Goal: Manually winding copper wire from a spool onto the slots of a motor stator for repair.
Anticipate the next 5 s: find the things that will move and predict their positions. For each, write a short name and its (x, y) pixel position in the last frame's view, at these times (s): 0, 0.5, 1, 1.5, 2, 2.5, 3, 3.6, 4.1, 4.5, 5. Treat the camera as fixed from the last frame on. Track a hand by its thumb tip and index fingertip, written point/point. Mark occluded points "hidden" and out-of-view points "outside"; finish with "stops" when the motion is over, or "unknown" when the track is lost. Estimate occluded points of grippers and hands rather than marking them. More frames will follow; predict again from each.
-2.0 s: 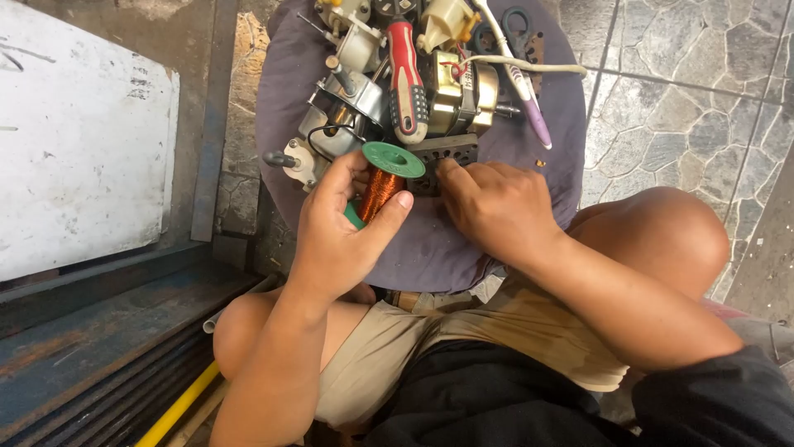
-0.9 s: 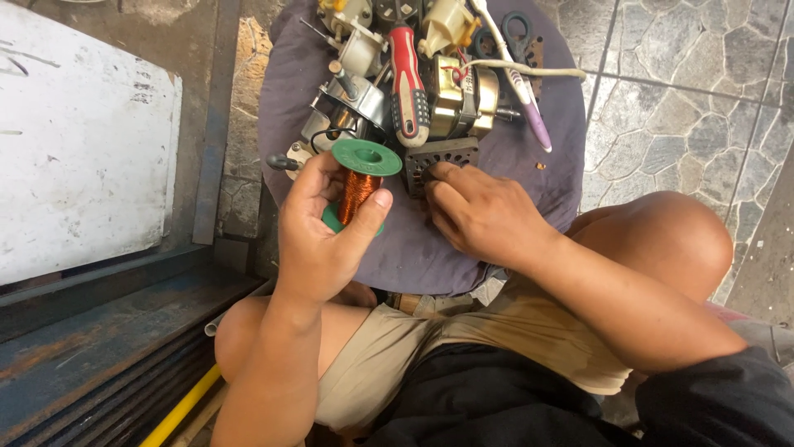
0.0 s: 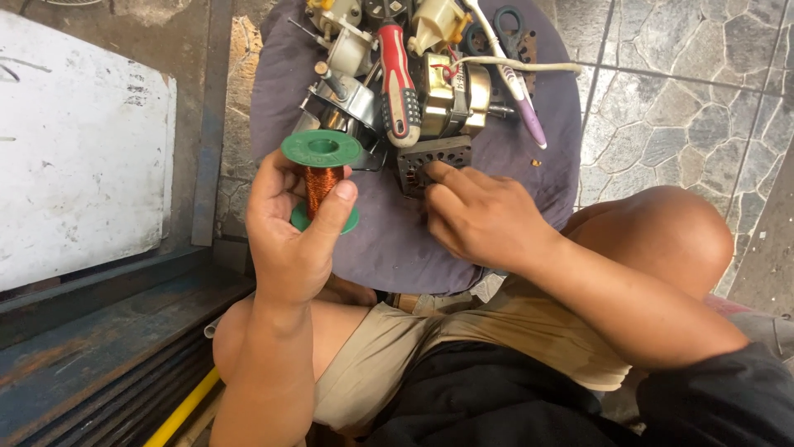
green spool of copper wire: (323, 181) (295, 177) (301, 176) (349, 186) (402, 226) (379, 206) (407, 236) (402, 195) (393, 205) (385, 208) (386, 206)
left hand: (348, 194)/(323, 149) (319, 186)/(292, 146) (326, 187)/(298, 145) (369, 205)/(359, 157) (409, 221)/(386, 200) (363, 185)/(383, 174) (417, 251)/(409, 221) (418, 220)/(392, 236) (422, 213)/(373, 152) (416, 215)/(372, 155) (411, 212)/(369, 149)
right hand: (435, 203)/(438, 194) (443, 209)/(447, 206) (436, 212)/(444, 200) (450, 256)/(448, 258) (439, 198)/(446, 202) (418, 252)/(417, 253) (419, 200)/(417, 196) (422, 218)/(434, 170) (431, 202)/(436, 171) (420, 216)/(429, 214) (442, 190)/(433, 180)

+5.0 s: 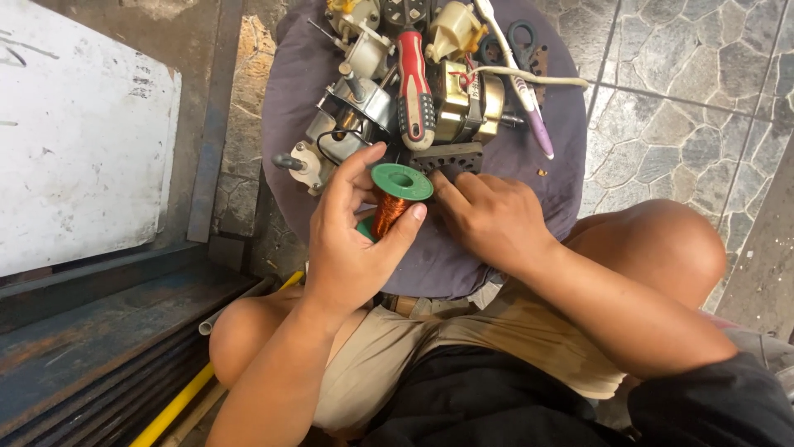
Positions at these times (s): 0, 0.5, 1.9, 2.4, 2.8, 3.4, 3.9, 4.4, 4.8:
green spool of copper wire: (393, 202) (366, 200) (360, 201) (336, 185) (325, 182) (329, 190) (322, 190) (353, 188) (408, 214)
left hand: (418, 209)/(378, 144) (390, 209)/(346, 143) (381, 215)/(339, 150) (358, 195)/(304, 143) (343, 190)/(289, 139) (349, 200)/(303, 145) (329, 199)/(291, 148) (369, 199)/(333, 160) (429, 218)/(419, 194)
right hand: (447, 190)/(438, 179) (446, 208)/(443, 198) (438, 206)/(440, 194) (453, 220)/(450, 220) (442, 212)/(446, 203) (451, 203)/(457, 199) (470, 217)/(472, 227) (433, 256)/(439, 263) (438, 221)/(440, 227)

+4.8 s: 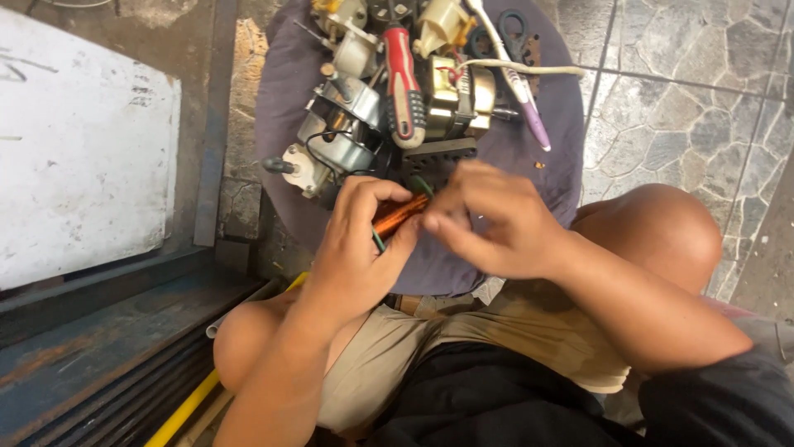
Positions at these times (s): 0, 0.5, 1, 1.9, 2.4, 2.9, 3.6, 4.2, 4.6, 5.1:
green spool of copper wire: (399, 216) (358, 212) (379, 198) (361, 205) (332, 187) (327, 189) (333, 189) (313, 185) (325, 185) (306, 185)
left hand: (421, 219)/(410, 196) (388, 230)/(358, 192) (381, 205)/(373, 169) (380, 217)/(346, 175) (329, 187)/(327, 161) (318, 189)/(317, 164) (327, 188)/(324, 161) (305, 184)/(304, 157) (319, 183)/(314, 158) (296, 183)/(297, 158)
right hand: (429, 223)/(432, 227) (410, 233)/(413, 230) (429, 199)/(427, 191) (425, 192)/(428, 188) (427, 220)/(432, 218) (426, 192)/(432, 190) (429, 197)/(436, 193) (431, 203)/(436, 200) (429, 195)/(432, 191) (439, 220)/(443, 233)

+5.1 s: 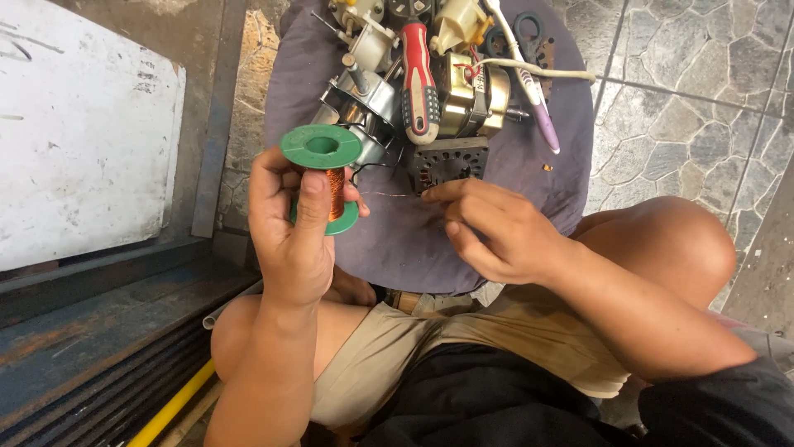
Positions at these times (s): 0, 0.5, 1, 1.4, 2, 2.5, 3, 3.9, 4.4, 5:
green spool of copper wire: (324, 178) (329, 177) (325, 179) (324, 179) (308, 179) (341, 184) (411, 222) (401, 226) (401, 223) (404, 219)
left hand: (315, 175)/(315, 151) (322, 175)/(321, 151) (318, 176)/(316, 155) (319, 175)/(316, 152) (302, 182)/(293, 149) (351, 194)/(326, 152) (408, 210)/(405, 201) (415, 236)/(400, 217) (419, 239)/(401, 198) (417, 242)/(396, 168)
right hand: (454, 220)/(455, 233) (452, 231)/(462, 240) (447, 186)/(448, 179) (449, 184)/(436, 169) (452, 178)/(449, 164) (427, 295)/(420, 275) (437, 221)/(438, 228) (424, 225)/(429, 220) (435, 230)/(417, 212) (441, 221)/(453, 205)

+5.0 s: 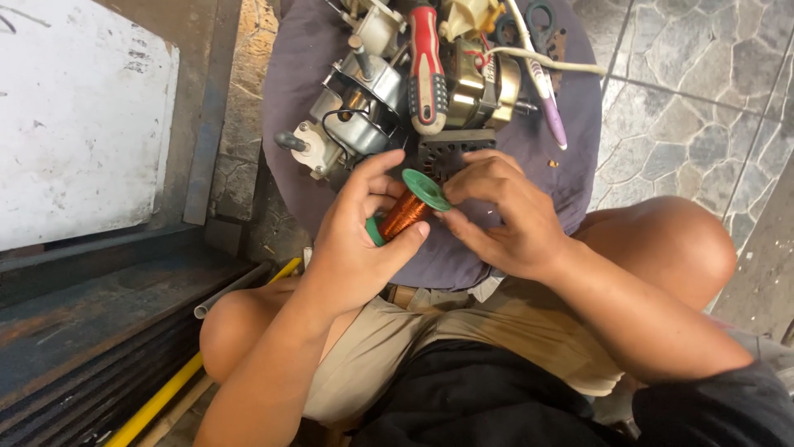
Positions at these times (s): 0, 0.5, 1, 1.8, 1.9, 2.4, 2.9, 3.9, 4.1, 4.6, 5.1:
green spool of copper wire: (407, 210) (389, 206) (381, 202) (349, 195) (345, 194) (349, 197) (332, 188) (317, 187) (319, 187) (312, 184) (308, 184)
left hand: (419, 235)/(401, 157) (417, 228)/(378, 157) (407, 214)/(367, 149) (380, 203)/(333, 139) (373, 202)/(327, 139) (378, 206)/(332, 142) (362, 197)/(315, 135) (346, 197)/(297, 132) (348, 199)/(299, 134) (342, 194)/(294, 131) (338, 193)/(285, 129)
right hand: (445, 214)/(459, 197) (442, 211)/(436, 201) (448, 209)/(440, 189) (446, 205)/(445, 198) (438, 208)/(436, 201) (442, 196)/(447, 193) (447, 196)/(448, 195) (441, 196)/(445, 191) (448, 188)/(448, 182) (450, 198)/(455, 203) (454, 185)/(443, 162)

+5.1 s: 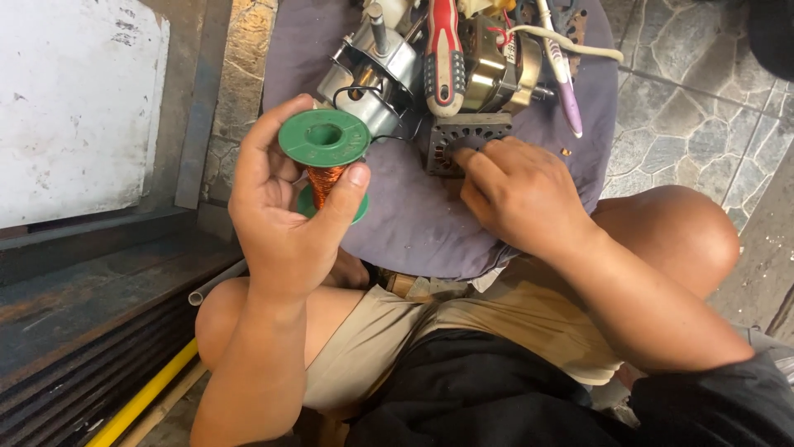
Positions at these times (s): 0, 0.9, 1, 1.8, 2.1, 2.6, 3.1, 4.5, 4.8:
green spool of copper wire: (328, 168) (309, 167) (309, 166) (311, 160) (306, 160) (301, 159) (273, 158) (289, 160) (289, 159)
left hand: (359, 178)/(306, 107) (342, 176)/(283, 104) (341, 178)/(283, 107) (343, 171)/(285, 97) (338, 168)/(281, 98) (333, 167)/(273, 98) (307, 163)/(244, 96) (323, 167)/(262, 99) (323, 167)/(262, 99)
right hand: (473, 175)/(464, 151) (479, 177)/(464, 167) (479, 178)/(464, 169) (474, 202)/(461, 191) (475, 199)/(468, 189) (464, 191)/(468, 181) (470, 180)/(461, 168) (464, 144)/(470, 153) (459, 166)/(455, 156)

